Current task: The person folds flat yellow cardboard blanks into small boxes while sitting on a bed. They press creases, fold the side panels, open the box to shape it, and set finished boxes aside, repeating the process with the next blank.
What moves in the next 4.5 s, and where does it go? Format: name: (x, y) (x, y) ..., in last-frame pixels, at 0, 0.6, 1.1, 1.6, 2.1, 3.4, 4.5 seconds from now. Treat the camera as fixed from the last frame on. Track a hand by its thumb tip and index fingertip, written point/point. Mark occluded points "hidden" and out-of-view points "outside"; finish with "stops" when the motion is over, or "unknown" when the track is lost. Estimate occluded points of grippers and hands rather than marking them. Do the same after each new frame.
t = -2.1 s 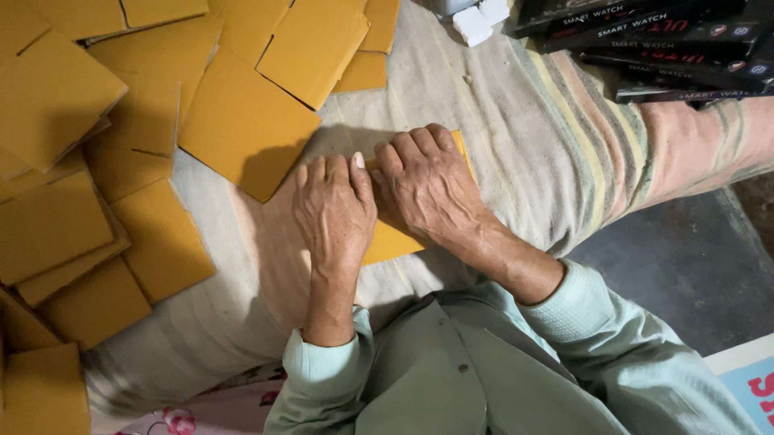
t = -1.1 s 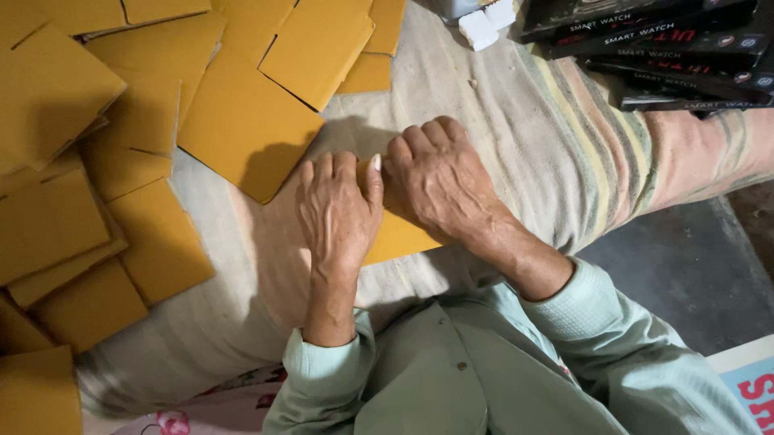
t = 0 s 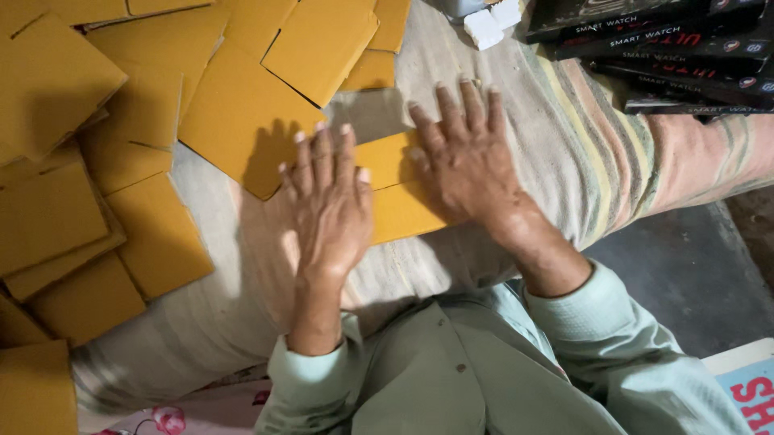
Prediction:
left hand: (365, 172)/(344, 125) (340, 172)/(319, 135) (359, 201)/(332, 156) (393, 246)/(359, 174) (382, 226)/(381, 172) (330, 189)/(295, 160) (378, 174)/(343, 148)
right hand: (414, 150)/(418, 101) (433, 139)/(439, 93) (429, 172)/(437, 113) (428, 212)/(407, 157) (417, 219)/(400, 166) (445, 159)/(461, 105) (419, 167)/(429, 122)

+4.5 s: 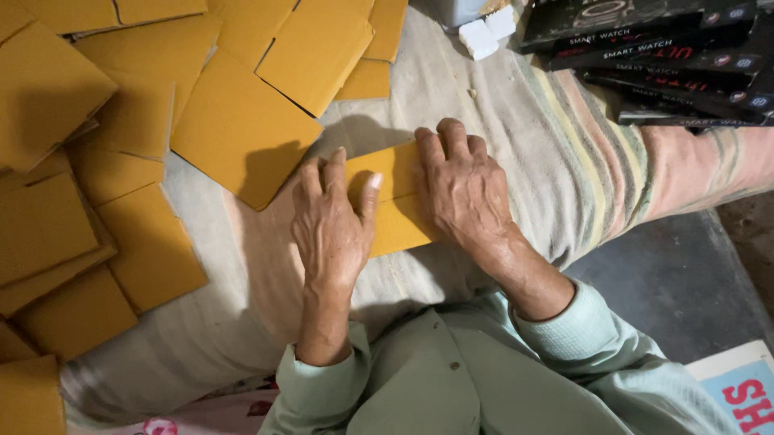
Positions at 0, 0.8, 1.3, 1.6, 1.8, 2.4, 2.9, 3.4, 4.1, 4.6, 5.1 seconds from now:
small yellow cardboard box: (393, 199) (395, 198) (401, 193) (403, 193) (405, 193) (406, 192) (407, 191) (406, 192) (402, 191) (402, 187) (388, 153)
left hand: (373, 182)/(338, 156) (377, 180)/(340, 152) (363, 177)/(347, 143) (372, 169)/(352, 149) (389, 172)/(352, 155) (365, 179)/(359, 137) (389, 181)/(384, 151) (374, 174)/(360, 146) (379, 175)/(349, 137) (346, 201)/(341, 191) (376, 230)/(299, 156)
right hand: (415, 175)/(425, 130) (407, 175)/(426, 129) (427, 161)/(430, 122) (425, 155)/(433, 130) (433, 150)/(435, 129) (430, 165)/(437, 129) (428, 160)/(432, 129) (428, 166)/(434, 128) (417, 172)/(427, 116) (464, 153)/(461, 134) (518, 106)/(469, 88)

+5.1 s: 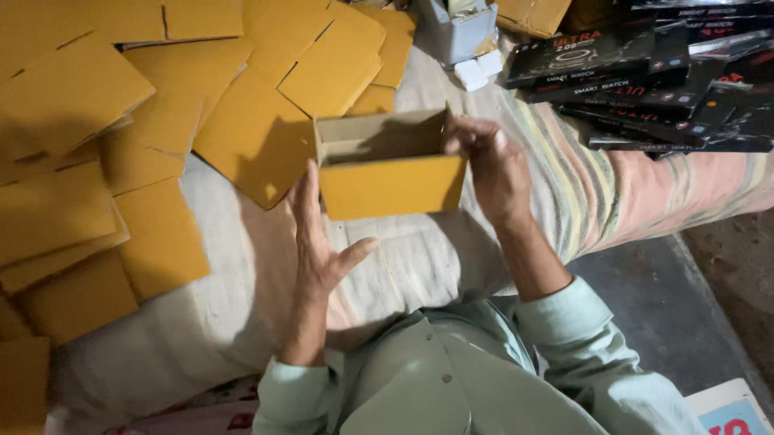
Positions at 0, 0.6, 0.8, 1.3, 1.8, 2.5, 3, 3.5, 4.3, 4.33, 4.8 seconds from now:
small yellow cardboard box: (388, 167) (383, 184) (380, 177) (381, 181) (377, 181) (388, 190) (386, 194) stops
left hand: (374, 237)/(308, 164) (343, 220)/(338, 217) (347, 221)/(336, 220) (357, 216)/(343, 194) (353, 199)/(323, 168) (350, 217)/(326, 183) (379, 193)/(350, 160) (359, 181)/(343, 159) (366, 165)/(356, 160) (363, 164)/(353, 162) (365, 159)/(359, 164)
right hand: (504, 131)/(462, 116) (453, 182)/(440, 164) (429, 191)/(406, 142) (407, 188)/(410, 139) (419, 159)/(433, 117) (339, 196)/(350, 152) (396, 167)/(408, 129) (357, 183)/(365, 143) (396, 161)/(408, 139) (400, 160)/(412, 140) (358, 172)/(367, 161)

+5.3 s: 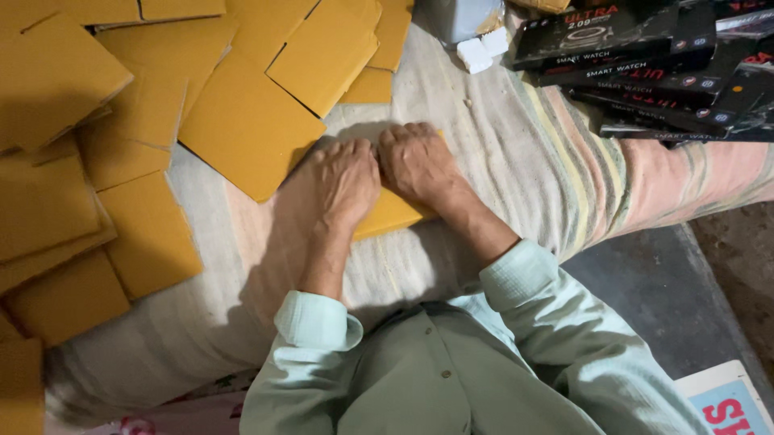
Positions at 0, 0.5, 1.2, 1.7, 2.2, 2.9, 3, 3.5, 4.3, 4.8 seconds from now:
left hand: (378, 144)/(368, 148) (376, 151)/(368, 148) (373, 137)/(358, 150) (371, 191)/(357, 149) (381, 239)/(357, 175) (376, 241)/(352, 183) (372, 242)/(343, 185) (379, 237)/(350, 182) (362, 173)/(331, 145) (364, 171)/(338, 141)
right hand: (372, 150)/(387, 148) (370, 152)/(383, 145) (370, 139)/(392, 136) (382, 189)/(393, 136) (396, 232)/(381, 162) (421, 209)/(405, 160) (429, 206)/(418, 155) (421, 212)/(414, 155) (382, 159)/(401, 109) (386, 156)/(402, 108)

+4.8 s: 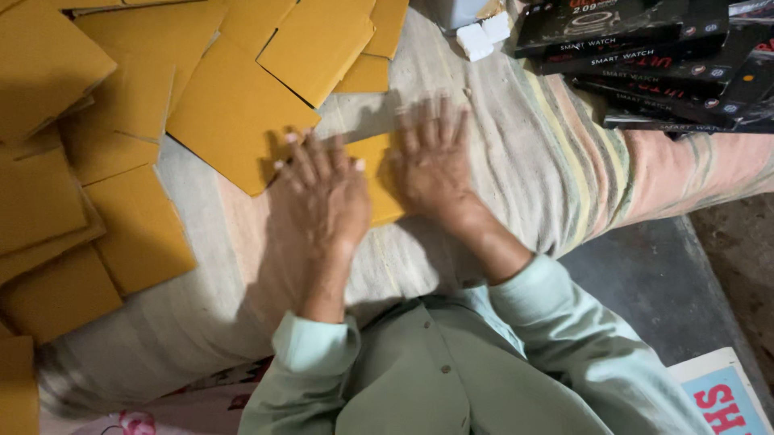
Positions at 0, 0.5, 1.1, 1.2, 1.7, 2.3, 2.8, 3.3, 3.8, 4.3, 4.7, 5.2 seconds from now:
small yellow cardboard box: (381, 178) (381, 176) (383, 176) (383, 176) (383, 176) (384, 175) (381, 177) (384, 179) (217, 262) hidden hidden hidden
yellow cardboard box blank: (241, 109) (241, 109) (241, 109) (241, 109) (241, 109) (241, 109) (241, 109) (241, 109) (245, 105) (271, 107) (280, 99) (352, 136)
left hand: (361, 162)/(333, 131) (353, 155)/(326, 124) (361, 127)/(345, 134) (373, 141)/(362, 143) (375, 137)/(364, 141) (374, 195)/(370, 154) (371, 231)/(351, 176) (334, 213)/(328, 172) (283, 146)/(199, 151) (269, 133)/(239, 129) (272, 124)/(270, 124) (363, 162)/(380, 175)
right hand: (383, 147)/(400, 97) (392, 143)/(405, 97) (381, 120)/(400, 126) (372, 137)/(388, 133) (362, 145)/(375, 136) (382, 216)/(378, 136) (403, 212)/(401, 131) (425, 176)/(445, 127) (291, 246)/(308, 176) (315, 304)/(283, 271) (371, 169)/(368, 141) (418, 145)/(401, 136)

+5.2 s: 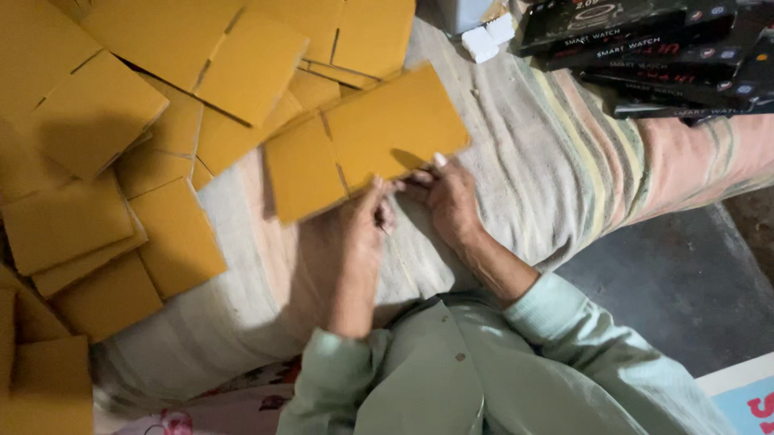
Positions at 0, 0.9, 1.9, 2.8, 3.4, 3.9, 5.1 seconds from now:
yellow cardboard box blank: (366, 143) (413, 184) (422, 201) (406, 169) (412, 160) (407, 164) (402, 175)
left hand: (379, 167)/(396, 180) (298, 204)/(311, 215) (324, 239)/(330, 184) (385, 264)/(336, 184) (378, 241)/(306, 156) (376, 241)/(335, 160) (362, 219)/(346, 157)
right hand: (431, 147)/(414, 140) (558, 139)/(527, 120) (529, 188)/(497, 118) (495, 216)/(476, 101) (486, 189)/(489, 95) (475, 197)/(438, 138) (398, 196)/(420, 124)

